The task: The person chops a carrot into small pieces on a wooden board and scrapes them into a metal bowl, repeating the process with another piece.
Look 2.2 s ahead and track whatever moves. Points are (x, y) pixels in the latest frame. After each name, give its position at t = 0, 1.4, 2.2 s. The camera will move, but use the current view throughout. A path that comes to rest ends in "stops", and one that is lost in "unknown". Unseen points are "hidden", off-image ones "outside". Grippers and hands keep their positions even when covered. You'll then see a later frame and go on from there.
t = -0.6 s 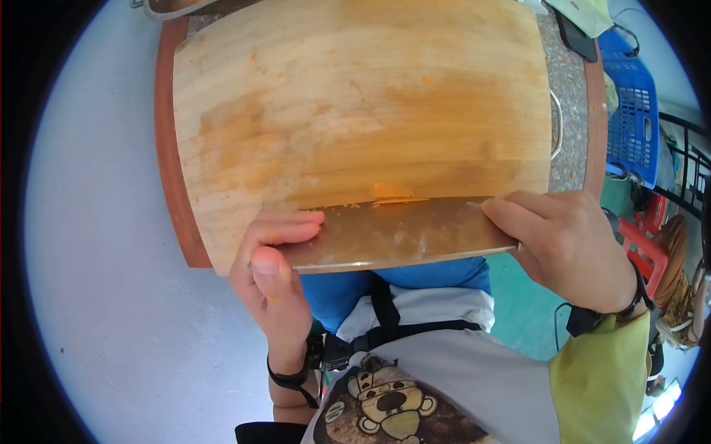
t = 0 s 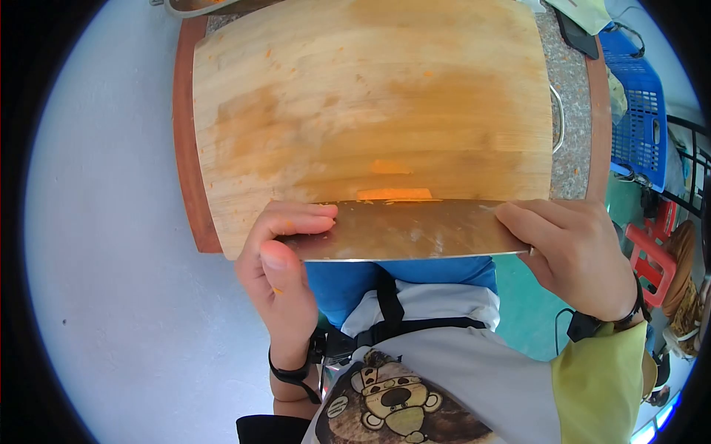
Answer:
steel cleaver: (408, 230) (396, 229) (391, 229)

